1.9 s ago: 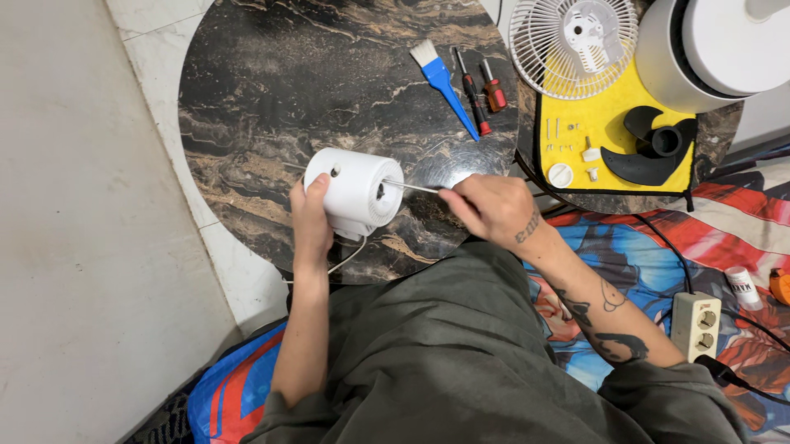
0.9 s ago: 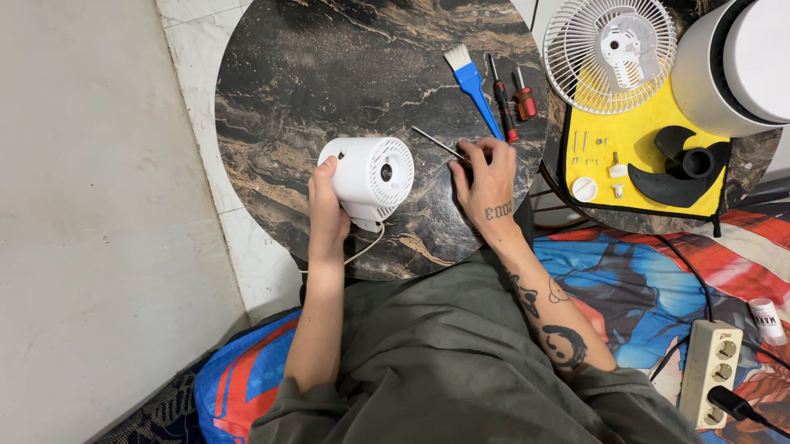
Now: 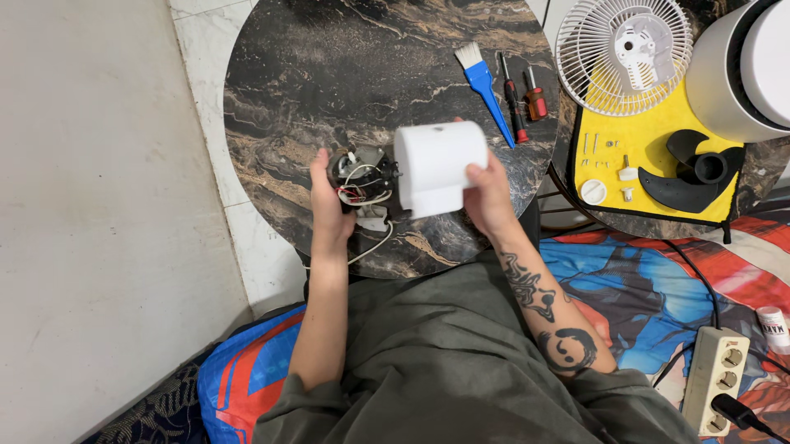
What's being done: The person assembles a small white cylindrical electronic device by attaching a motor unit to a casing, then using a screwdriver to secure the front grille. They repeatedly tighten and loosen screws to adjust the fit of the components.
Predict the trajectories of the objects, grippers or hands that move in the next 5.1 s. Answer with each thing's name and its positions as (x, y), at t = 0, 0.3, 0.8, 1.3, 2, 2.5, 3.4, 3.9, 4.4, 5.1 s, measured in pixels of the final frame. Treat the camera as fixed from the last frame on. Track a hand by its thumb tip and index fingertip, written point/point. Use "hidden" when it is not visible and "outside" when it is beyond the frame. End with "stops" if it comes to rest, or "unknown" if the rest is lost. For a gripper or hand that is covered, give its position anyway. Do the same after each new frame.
white cylindrical motor casing: (439, 164) (463, 166) (483, 166) (469, 178) (456, 168) (460, 116) (396, 140) stops
black fan motor with wires: (363, 178) (357, 178) (346, 183) (346, 185) (347, 186) (343, 175) stops
left hand: (320, 151)/(351, 157) (311, 154)/(351, 156) (302, 159)/(340, 160) (303, 160)/(339, 161) (306, 159)/(340, 160) (299, 155)/(327, 152) (308, 157)/(334, 154) (301, 158)/(330, 155) (302, 159)/(329, 157) (301, 160)/(325, 160)
right hand: (468, 166)/(457, 127) (502, 143)/(464, 128) (497, 149)/(453, 137) (500, 156)/(450, 139) (487, 156)/(436, 146) (472, 133)/(508, 69) (442, 180)/(443, 168) (660, 130)/(665, 125) (637, 139)/(641, 130) (573, 100)/(558, 99)

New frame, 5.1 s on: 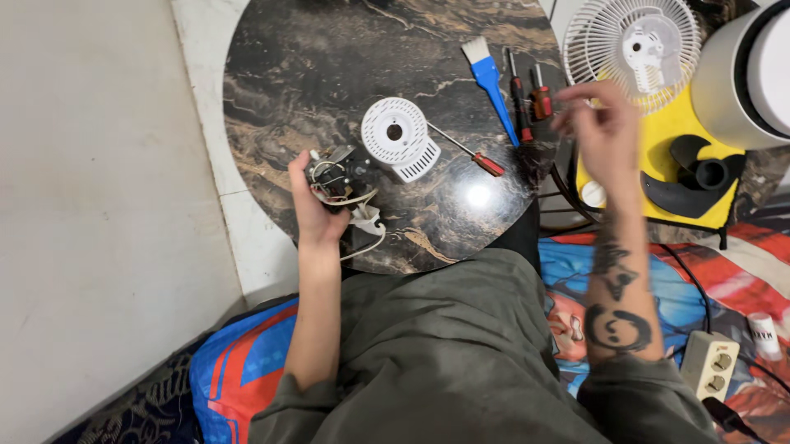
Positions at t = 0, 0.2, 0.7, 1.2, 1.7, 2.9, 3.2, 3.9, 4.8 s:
white cylindrical motor casing: (399, 137) (399, 137) (390, 131) (369, 94) (368, 65) (396, 161) (413, 161) (419, 162) (413, 175)
black fan motor with wires: (343, 176) (336, 178) (331, 174) (335, 174) (333, 174) (355, 172) (366, 177) (367, 176) (356, 188)
left hand: (303, 154)/(327, 156) (298, 154)/(327, 161) (289, 156)/(318, 153) (295, 152)/(324, 153) (295, 154)/(329, 152) (334, 159)/(363, 145) (339, 160)/(367, 149) (338, 162)/(365, 147) (351, 186)/(362, 146)
right hand: (578, 105)/(562, 104) (453, 120)/(440, 109) (375, 172)/(411, 105) (379, 158)/(413, 86) (340, 51)/(365, 19) (403, 185)/(414, 129) (417, 182)/(430, 129) (425, 188)/(437, 127) (419, 210)/(427, 138)

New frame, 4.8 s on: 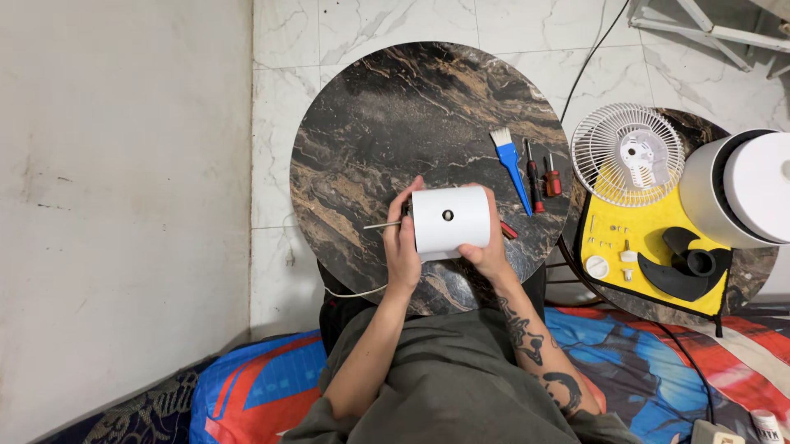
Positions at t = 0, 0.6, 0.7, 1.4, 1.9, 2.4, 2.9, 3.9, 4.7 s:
white cylindrical motor casing: (451, 220) (437, 228) (422, 220) (419, 240) (421, 240) (420, 239) (421, 236) (425, 234) (425, 229)
small metal screw: hidden hidden hidden (453, 221) (431, 226) (433, 225) (439, 223) hidden (452, 214)
left hand: (405, 216)/(415, 186) (424, 243)/(416, 193) (381, 218)/(414, 190) (376, 228)/(431, 203) (381, 230)/(427, 203) (381, 229)/(425, 204) (383, 227)/(432, 199) (397, 232)/(428, 197) (396, 232)/(421, 190)
right hand: (459, 246)/(467, 190) (437, 261)/(465, 192) (442, 260)/(461, 192) (464, 234)/(456, 220) (443, 232)/(449, 226) (442, 236)/(443, 228) (447, 234)/(452, 226) (450, 226)/(461, 224) (456, 218)/(460, 210)

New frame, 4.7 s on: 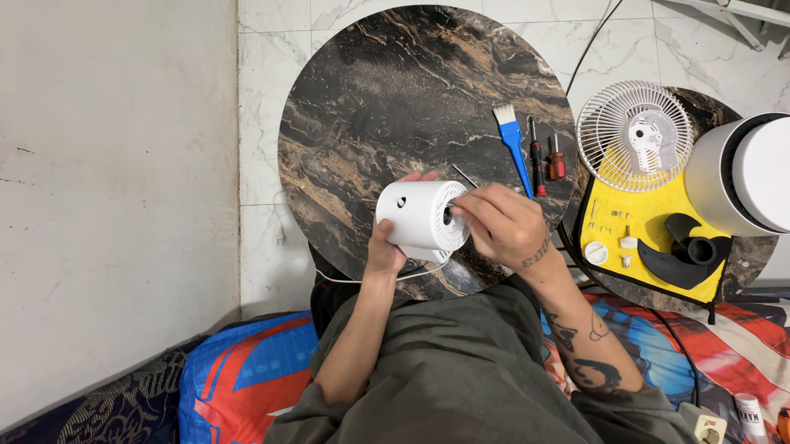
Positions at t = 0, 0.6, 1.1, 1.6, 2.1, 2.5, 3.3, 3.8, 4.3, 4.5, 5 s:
white cylindrical motor casing: (421, 217) (421, 218) (422, 216) (421, 219) (423, 220) (423, 219) (427, 228) (425, 216) (436, 207) (437, 209) (433, 214)
left hand: (391, 222)/(418, 175) (391, 216)/(420, 176) (399, 220)/(419, 176) (400, 225)/(418, 179) (396, 222)/(417, 182) (402, 234)/(411, 188) (392, 216)/(410, 211) (393, 203)/(417, 190) (397, 183)/(433, 178) (397, 185)/(433, 179) (399, 202)/(431, 185)
right hand: (455, 208)/(460, 200) (462, 214)/(466, 198) (457, 206)/(459, 196) (451, 206)/(468, 208) (475, 210)/(463, 201) (464, 204)/(464, 196) (459, 213)/(460, 187) (451, 209)/(456, 199) (457, 197)/(456, 188) (458, 202)/(456, 191) (454, 211)/(461, 197)

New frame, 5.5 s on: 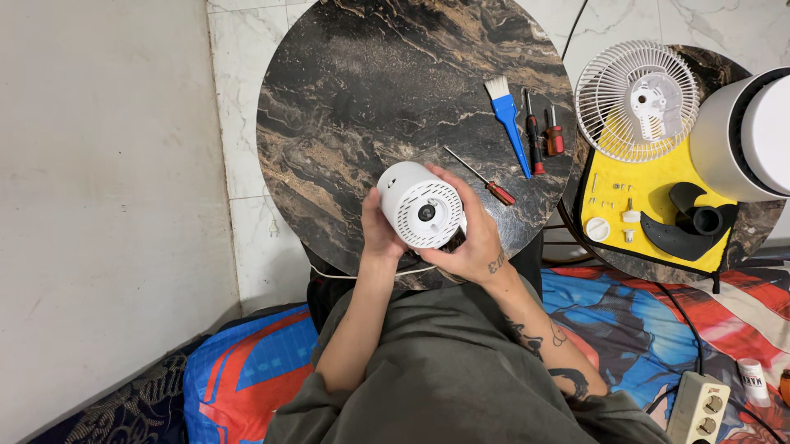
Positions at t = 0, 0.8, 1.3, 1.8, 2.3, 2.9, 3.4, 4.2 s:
white cylindrical motor casing: (420, 205) (384, 184) stops
long red-handled screwdriver: (481, 178) (490, 190) (471, 201) (472, 203) (474, 203) (482, 204) (489, 190) (490, 189)
small metal screw: hidden (402, 180) (403, 182) (405, 184) (407, 183) (416, 186) (426, 182) (427, 181)
left hand: (373, 191)/(415, 169) (347, 186)/(388, 143) (347, 187)/(386, 144) (351, 189)/(387, 149) (349, 187)/(386, 151) (358, 192)/(378, 148) (360, 191)/(361, 143) (326, 167)/(360, 143)
right hand: (414, 243)/(445, 169) (515, 206)/(522, 194) (503, 212)/(510, 202) (503, 214)/(509, 204) (504, 215)/(511, 204) (520, 214)/(516, 203) (516, 203)/(513, 183) (513, 201)/(515, 187)

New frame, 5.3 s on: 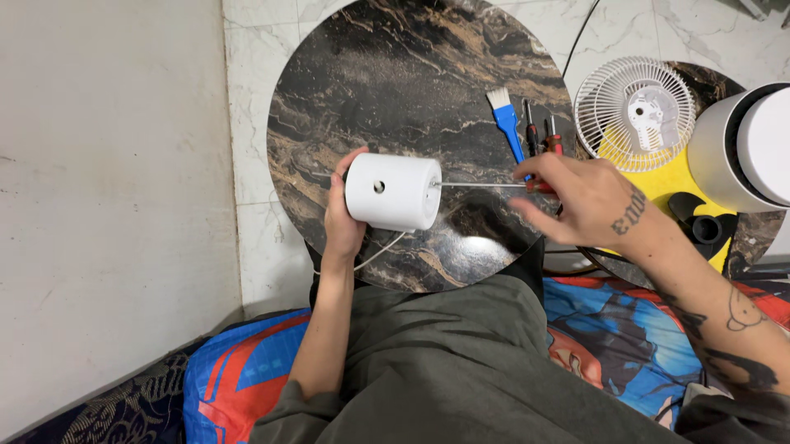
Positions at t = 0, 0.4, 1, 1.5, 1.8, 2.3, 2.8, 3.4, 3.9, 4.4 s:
white cylindrical motor casing: (393, 191) (392, 192) (394, 189) (396, 197) (397, 204) (391, 206) (397, 212) (393, 207) (392, 209) (388, 212)
black fan motor with wires: hidden hidden (348, 183) (350, 191) (352, 195) (343, 195) stops
long red-handled screwdriver: (499, 185) (492, 191) (498, 186) (487, 195) (490, 202) (488, 206) (483, 214) (472, 208) (474, 209) (479, 218)
small metal screw: (436, 184) (431, 185) (437, 183) (437, 191) (439, 197) (434, 202) hidden hidden hidden hidden
left hand: (334, 173)/(365, 150) (337, 175)/(369, 158) (339, 173)/(368, 157) (340, 175)/(371, 161) (344, 179)/(376, 167) (334, 183)/(367, 167) (342, 182)/(374, 170) (339, 184)/(370, 174) (334, 188)/(363, 174) (333, 191)/(360, 179)
right hand: (520, 203)/(523, 179) (519, 200)/(514, 187) (516, 197)/(513, 196) (526, 205)/(502, 183) (504, 213)/(499, 204) (506, 212)/(498, 210) (518, 223)/(490, 197) (529, 227)/(478, 197) (505, 227)/(474, 202) (494, 229)/(475, 215)

